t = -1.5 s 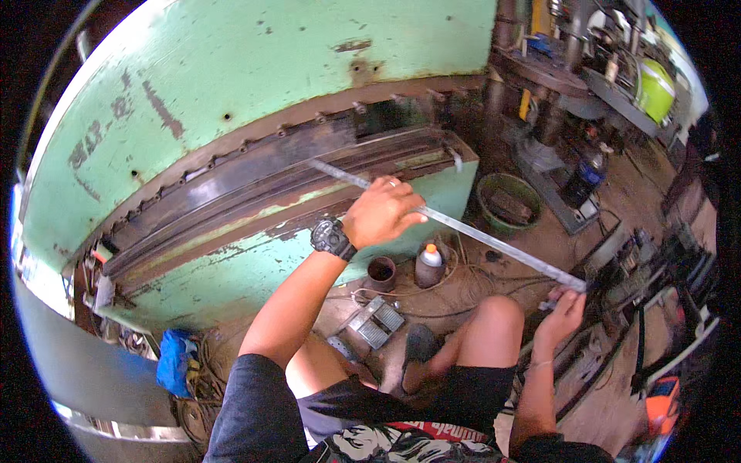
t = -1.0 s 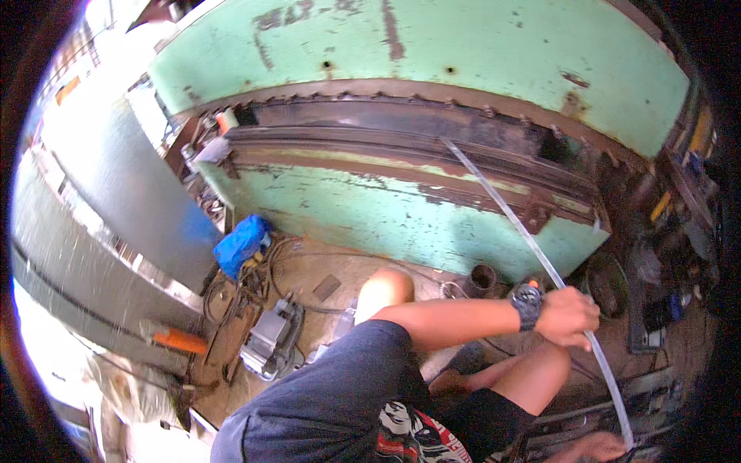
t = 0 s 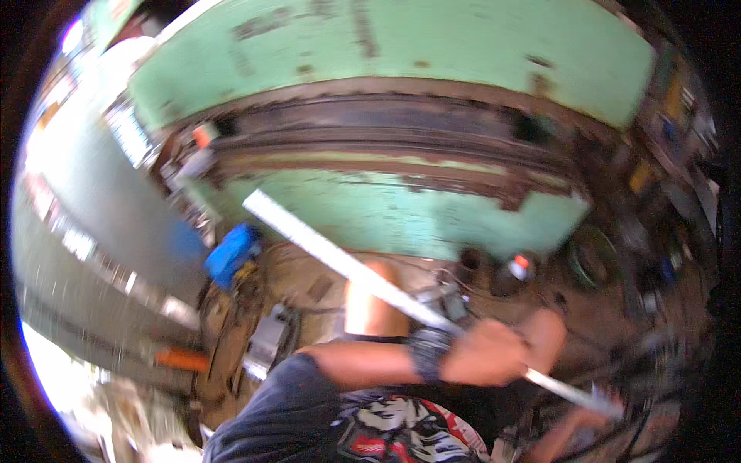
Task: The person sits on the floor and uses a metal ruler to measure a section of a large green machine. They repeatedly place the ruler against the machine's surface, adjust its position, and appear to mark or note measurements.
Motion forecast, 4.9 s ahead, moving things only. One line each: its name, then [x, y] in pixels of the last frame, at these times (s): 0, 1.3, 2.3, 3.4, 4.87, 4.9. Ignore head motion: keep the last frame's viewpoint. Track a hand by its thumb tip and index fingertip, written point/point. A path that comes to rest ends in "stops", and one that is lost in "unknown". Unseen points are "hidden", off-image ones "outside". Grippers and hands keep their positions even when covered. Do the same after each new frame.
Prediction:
long thin metal strip with bent end: [405, 303] [440, 261] [488, 253] [593, 295] [577, 241] [576, 241]
left hand: [505, 373]/[498, 366] [434, 270]/[429, 288] [506, 223]/[490, 231] [523, 236]/[523, 240] [502, 316]/[511, 308] [501, 314]/[509, 306]
right hand: [612, 398]/[617, 390] [462, 303]/[463, 286] [449, 316]/[430, 316] [594, 289]/[583, 291] [579, 302]/[569, 309] [578, 303]/[568, 310]

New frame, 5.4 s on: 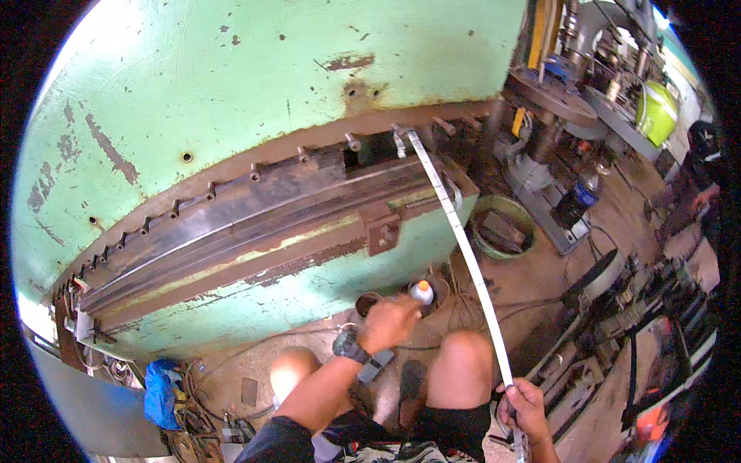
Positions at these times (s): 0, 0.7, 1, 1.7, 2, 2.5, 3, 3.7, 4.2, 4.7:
long thin metal strip with bent end: [476, 272] [475, 266] [468, 330] [579, 337] [661, 343] [678, 274] [523, 288] [491, 288] [477, 233] [430, 173]
left hand: [417, 316]/[419, 304] [384, 249]/[378, 208] [425, 305]/[411, 288] [482, 377]/[480, 378] [554, 413]/[559, 388] [621, 401]/[631, 311] [548, 374]/[548, 374] [460, 233]/[462, 237] [427, 216]/[427, 213] [404, 268]/[408, 265]
right hand: [510, 387]/[499, 391] [535, 396]/[537, 388] [556, 429]/[561, 419] unknown

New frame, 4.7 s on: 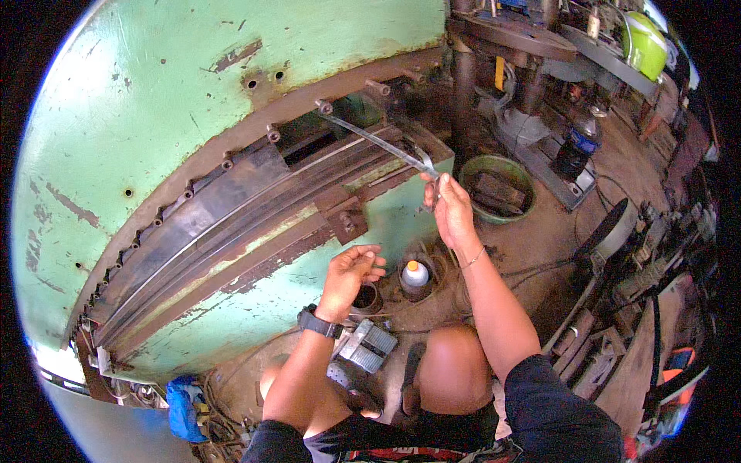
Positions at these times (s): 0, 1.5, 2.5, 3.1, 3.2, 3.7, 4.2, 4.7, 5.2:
long thin metal strip with bent end: [382, 144] [400, 130] [395, 128] stops
left hand: [372, 255]/[378, 250] [375, 115]/[373, 113] [369, 105]/[368, 105] [373, 324]/[376, 307] [376, 333]/[379, 315] [377, 323]/[379, 307] [382, 327]/[385, 310] [387, 337]/[391, 318] [397, 338]/[402, 318]
right hand: [442, 176]/[424, 177] [409, 140]/[410, 155] [399, 138]/[402, 155] stops

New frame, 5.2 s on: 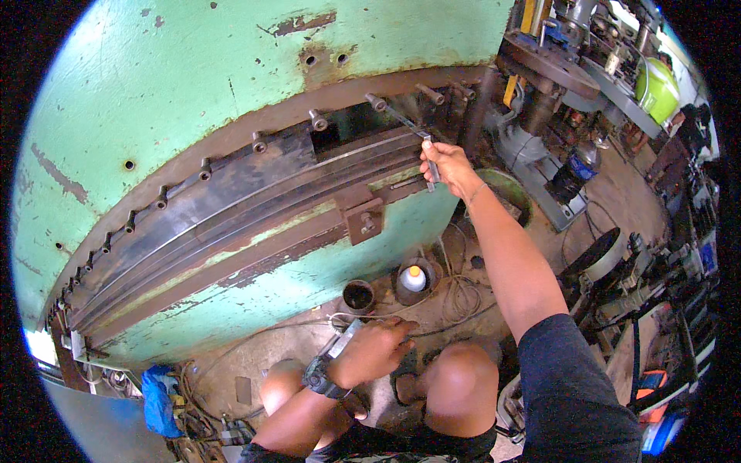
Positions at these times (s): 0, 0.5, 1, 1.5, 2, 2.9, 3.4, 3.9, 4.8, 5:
long thin metal strip with bent end: [419, 131] [421, 130] [420, 131] [420, 131] [419, 129] [419, 131] [419, 130] [335, 189] [319, 185] [317, 186]
left hand: [409, 345]/[415, 325] [403, 350]/[409, 331] [390, 350]/[396, 329] [388, 352]/[394, 331] [381, 352]/[389, 330] [384, 348]/[388, 330] [382, 351]/[389, 333] [356, 318]/[354, 304] [314, 183]/[318, 205] [312, 184]/[318, 204]
right hand: [422, 142]/[422, 157] [424, 140]/[425, 156] [424, 140]/[424, 155] [425, 140]/[425, 154] [425, 140]/[425, 154] [424, 140]/[424, 154] [424, 138]/[423, 151] [332, 175]/[327, 189] [319, 178]/[314, 194] [316, 181]/[310, 197]

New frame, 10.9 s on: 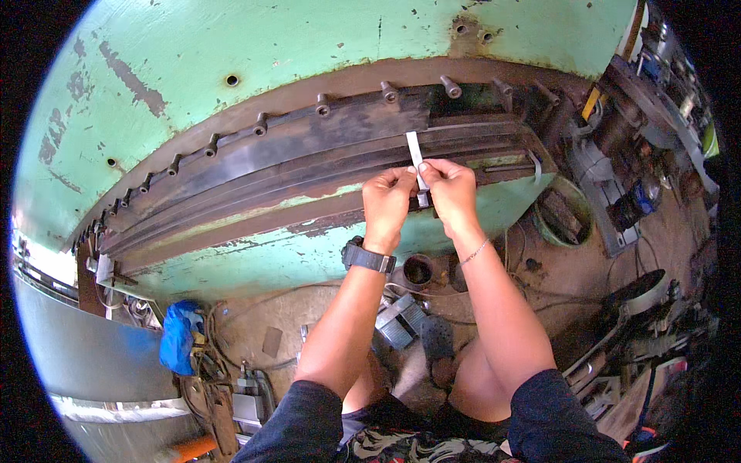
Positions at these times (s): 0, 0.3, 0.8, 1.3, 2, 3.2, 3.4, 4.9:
long thin metal strip with bent end: [417, 160] [418, 157] [418, 157] [420, 156] [423, 155] [426, 152] stops
left hand: [411, 170]/[417, 175] [414, 171]/[417, 171] [414, 175]/[416, 168] [418, 180]/[420, 172] [397, 181]/[395, 171] [389, 184]/[388, 174] [388, 185]/[388, 173] [435, 163]/[447, 161]
right hand: [422, 164]/[417, 164] [423, 165]/[418, 162] [421, 162]/[418, 159] [423, 163]/[419, 160] [422, 160]/[420, 161] [425, 154]/[423, 159] [435, 157]/[432, 162] [441, 151]/[436, 154]

